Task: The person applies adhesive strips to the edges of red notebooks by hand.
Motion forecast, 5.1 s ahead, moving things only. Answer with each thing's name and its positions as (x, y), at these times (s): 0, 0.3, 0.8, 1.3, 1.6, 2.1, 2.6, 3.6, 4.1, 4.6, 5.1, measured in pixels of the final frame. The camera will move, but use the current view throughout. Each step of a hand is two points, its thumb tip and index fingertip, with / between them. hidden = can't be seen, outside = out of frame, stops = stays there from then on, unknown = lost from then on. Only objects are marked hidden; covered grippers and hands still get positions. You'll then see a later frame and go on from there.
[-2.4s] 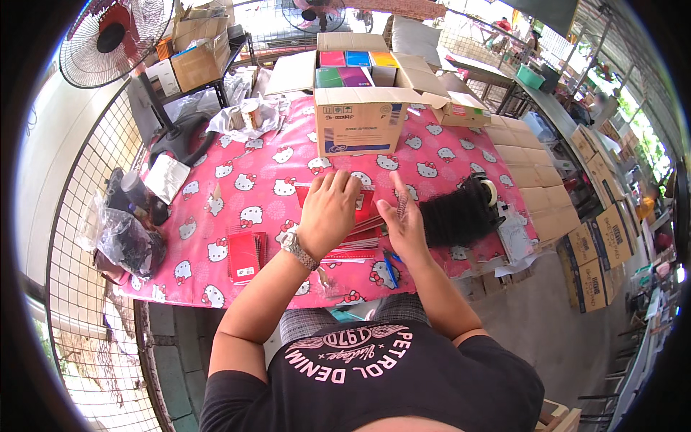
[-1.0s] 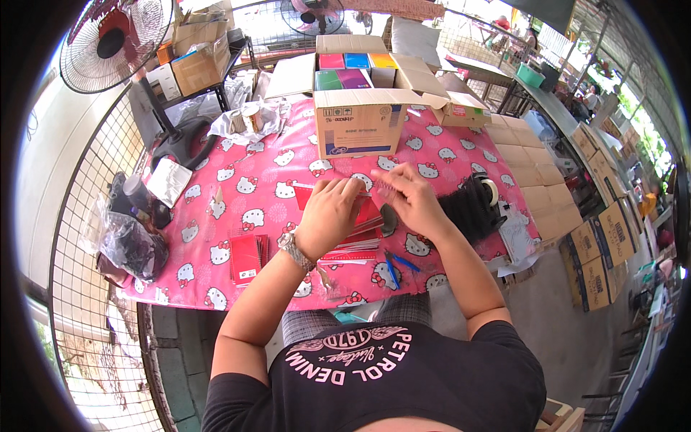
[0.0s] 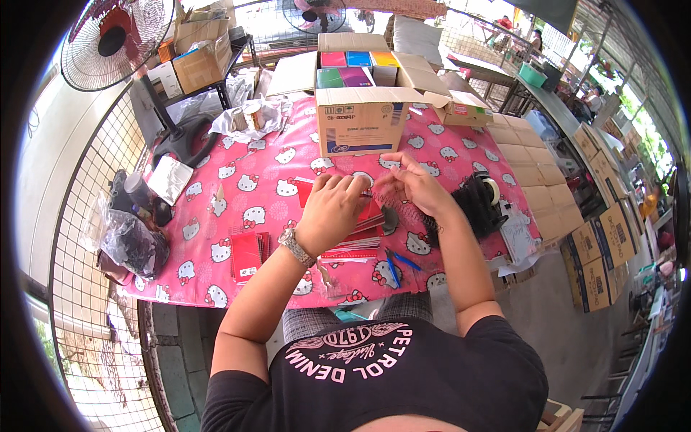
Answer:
blue-handled pliers: (395, 262) (395, 262) (395, 262) (395, 262) (395, 262) (395, 262) (395, 262) (395, 262) (395, 262) (395, 262) (408, 226)
dark green pad: (389, 220) (386, 213) (381, 175) (381, 166) (365, 164) (373, 166) (365, 161) (371, 161) (364, 161) (402, 203) (395, 222)
red notebook: (348, 204) (341, 203) (353, 202) (350, 204) (351, 202) (356, 201) (358, 204) (358, 205) (358, 204) (357, 183) (346, 189)
black spiral coil: (399, 205) (392, 206) (388, 190) (377, 190) (373, 184) (377, 183) (380, 188) (364, 188) (361, 184) (360, 168) (352, 174)
left hand: (366, 201)/(366, 187) (353, 200)/(341, 185) (357, 195)/(344, 180) (340, 192)/(329, 179) (340, 188)/(329, 178) (341, 187)/(331, 176) (351, 191)/(350, 178) (347, 195)/(336, 181) (337, 192)/(330, 176) (338, 177)/(330, 174) (330, 189)/(326, 186)
right hand: (392, 172)/(386, 163) (382, 222)/(384, 211) (394, 185)/(375, 173) (402, 172)/(367, 167) (384, 162)/(355, 160) (389, 161)/(358, 156) (375, 163)/(360, 157) (376, 166)/(352, 163) (381, 151)/(351, 154) (397, 209)/(405, 197) (401, 236)/(417, 213)

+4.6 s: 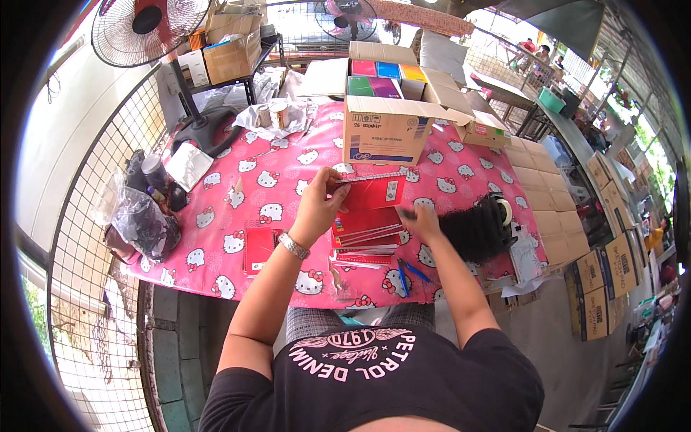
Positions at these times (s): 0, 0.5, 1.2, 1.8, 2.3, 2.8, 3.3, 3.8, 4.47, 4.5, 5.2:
blue-handled pliers: (407, 272) (416, 237) (372, 227) (401, 276) stops
dark green pad: (407, 215) (402, 235) stops
red notebook: (371, 192) (361, 197) (307, 185) (267, 251) stops
red notebook: hidden hidden hidden hidden hidden hidden hidden (339, 204) (364, 220) (366, 221) (361, 231)
bunch of unbound red notebooks: (367, 222) (367, 222) (367, 222) (367, 222) (358, 218) (342, 214) (349, 215) (350, 209) (385, 234) stops
black spiral coil: (371, 178) (363, 184) (308, 179) hidden hidden hidden hidden hidden hidden hidden hidden
left hand: (350, 186)/(342, 182) (341, 197)/(338, 193) (286, 207)/(280, 196) (274, 211)/(271, 210) (357, 200)/(356, 207) (333, 193)/(336, 187) (341, 194)/(344, 186) (319, 207)/(317, 199) (352, 234)/(364, 228) (350, 229)/(364, 223) (377, 231)/(361, 219)
right hand: (401, 221)/(409, 209) (406, 247)/(423, 225) (384, 237)/(383, 210) (389, 249)/(398, 211) (385, 247)/(387, 205) (381, 245)/(382, 215) (380, 245)/(389, 225) (369, 213)/(382, 189) (422, 229)/(427, 227) (422, 232)/(426, 230) (424, 204)/(421, 197)

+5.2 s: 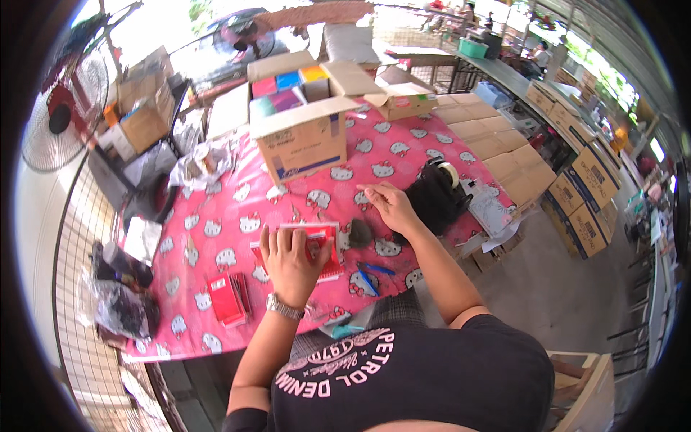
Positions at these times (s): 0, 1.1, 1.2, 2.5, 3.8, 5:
dark green pad: (360, 232) (360, 232) (360, 232) (360, 232) (320, 202) hidden
red notebook: (308, 246) (309, 237) (309, 236) (307, 240) (304, 233) (312, 229)
black spiral coil: (365, 197) (349, 218) (349, 218) (336, 222) (335, 211) (310, 204)
left hand: (324, 241)/(304, 235) (330, 223)/(313, 219) (332, 224)/(315, 221) (322, 229)/(319, 217) (293, 227)/(282, 213) (291, 215)/(281, 206)
right hand: (370, 197)/(365, 191) (344, 228)/(346, 203) (353, 216)/(346, 199) (335, 221)/(325, 204) (338, 199)/(312, 199) (344, 202)/(345, 192)

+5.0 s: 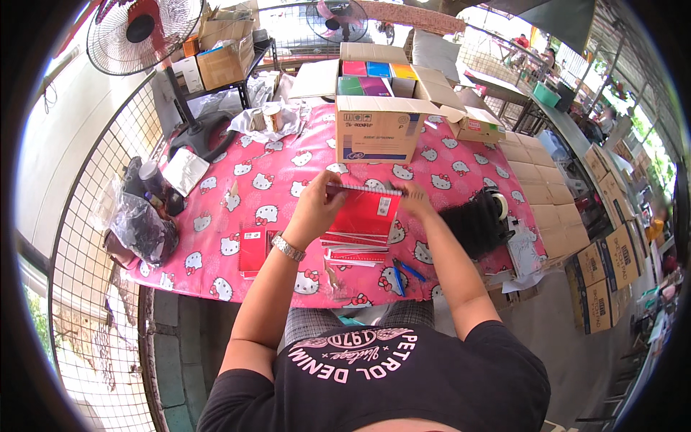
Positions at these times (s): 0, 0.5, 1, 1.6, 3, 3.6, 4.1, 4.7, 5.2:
blue-handled pliers: (402, 272) (408, 261) (348, 220) (345, 232) (399, 270) stops
dark green pad: hidden (398, 222) (398, 222) (398, 222) (398, 222) hidden hidden (385, 232) (390, 233)
red notebook: (364, 212) (360, 199) (361, 196) (355, 178) (253, 250) stops
black spiral coil: (366, 189) (360, 180) (359, 184) (354, 175) hidden hidden hidden hidden hidden
black spiral coil: hidden hidden hidden hidden (425, 217) (391, 208) (388, 208) (399, 214) (403, 214)
left hand: (344, 194)/(337, 183) (340, 196)/(331, 181) (334, 193)/(332, 187) (321, 205)/(325, 188) (356, 221)/(362, 209) (363, 209)/(364, 199) (372, 213)/(376, 199) (363, 214)/(356, 200) (360, 214)/(349, 198)
right hand: (389, 200)/(391, 191) (400, 267)/(412, 247) (350, 231)/(356, 196) (352, 226)/(337, 218) (424, 223)/(427, 213) (385, 206)/(381, 194) (386, 214)/(384, 190) (377, 244)/(371, 226) (391, 249)/(393, 229)

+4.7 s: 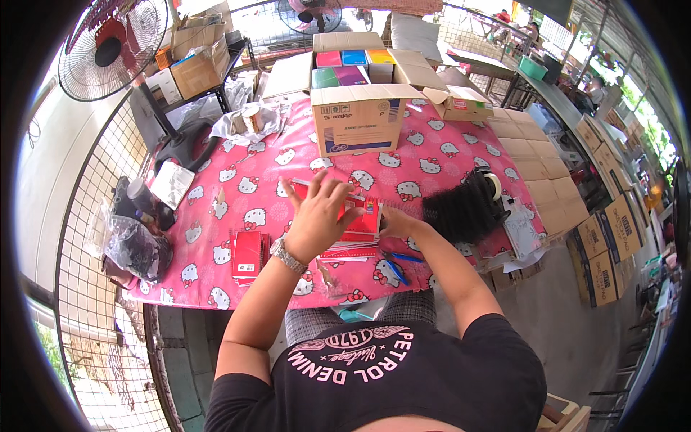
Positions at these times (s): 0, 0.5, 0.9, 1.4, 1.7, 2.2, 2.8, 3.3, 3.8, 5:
blue-handled pliers: (396, 262) (396, 262) (396, 262) (396, 262) (396, 262) (396, 262) (396, 262) (395, 261) (350, 217) (398, 263)
dark green pad: (383, 221) (390, 223) (398, 210) (370, 184) (387, 176) (355, 181) (354, 174) (401, 213) stops
red notebook: (350, 210) (352, 213) (353, 213) (348, 210) (346, 214) (344, 207) (345, 206) (340, 188) (354, 187) (239, 255)
black spiral coil: (394, 205) (398, 205) (399, 212) (379, 202) (378, 208) (364, 194) (352, 188) (341, 172) (360, 178) hidden
left hand: (356, 208)/(348, 194) (353, 208)/(341, 192) (354, 209)/(342, 192) (359, 208)/(343, 191) (358, 209)/(342, 187) (348, 200)/(335, 180) (329, 192)/(323, 177) (316, 190)/(315, 186) (328, 203)/(327, 189) (269, 226)/(265, 212)
right hand: (376, 235)/(369, 216) (391, 238)/(392, 218) (394, 222)/(393, 209) (376, 193)/(365, 183) (382, 188)/(361, 183) (366, 186)/(349, 181) (363, 175)/(343, 173) (389, 265)/(402, 242) (350, 232)/(356, 199) (429, 214)/(434, 211)

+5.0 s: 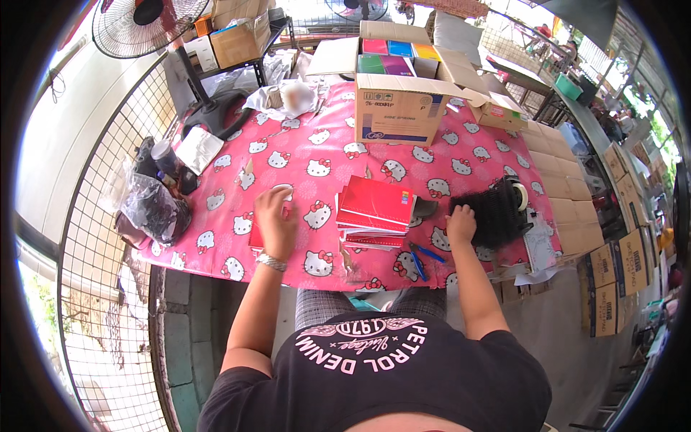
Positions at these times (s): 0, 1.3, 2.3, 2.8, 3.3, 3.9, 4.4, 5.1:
dark green pad: (425, 207) hidden hidden hidden (425, 167) (407, 180) (411, 169) (423, 207)
red notebook: (377, 201) (387, 202) (387, 202) (377, 205) (384, 203) (386, 202) (386, 203) (400, 191)
black spiral coil: hidden (413, 193) (410, 193) (412, 202) (425, 209) (406, 193) (405, 195) (400, 176)
left hand: (293, 204)/(290, 190) (390, 196)/(383, 186) (391, 196)/(387, 185) (395, 205)/(394, 192) (389, 205)/(381, 187) (369, 191)/(362, 175) (371, 192)/(366, 176) (376, 180)/(371, 167)
right hand: (450, 213)/(455, 210) (412, 195)/(408, 183) (414, 203)/(408, 189) (415, 182)/(408, 173) (437, 170)/(419, 154) (424, 190)/(397, 170) (437, 174)/(409, 154) (412, 210)/(417, 192)

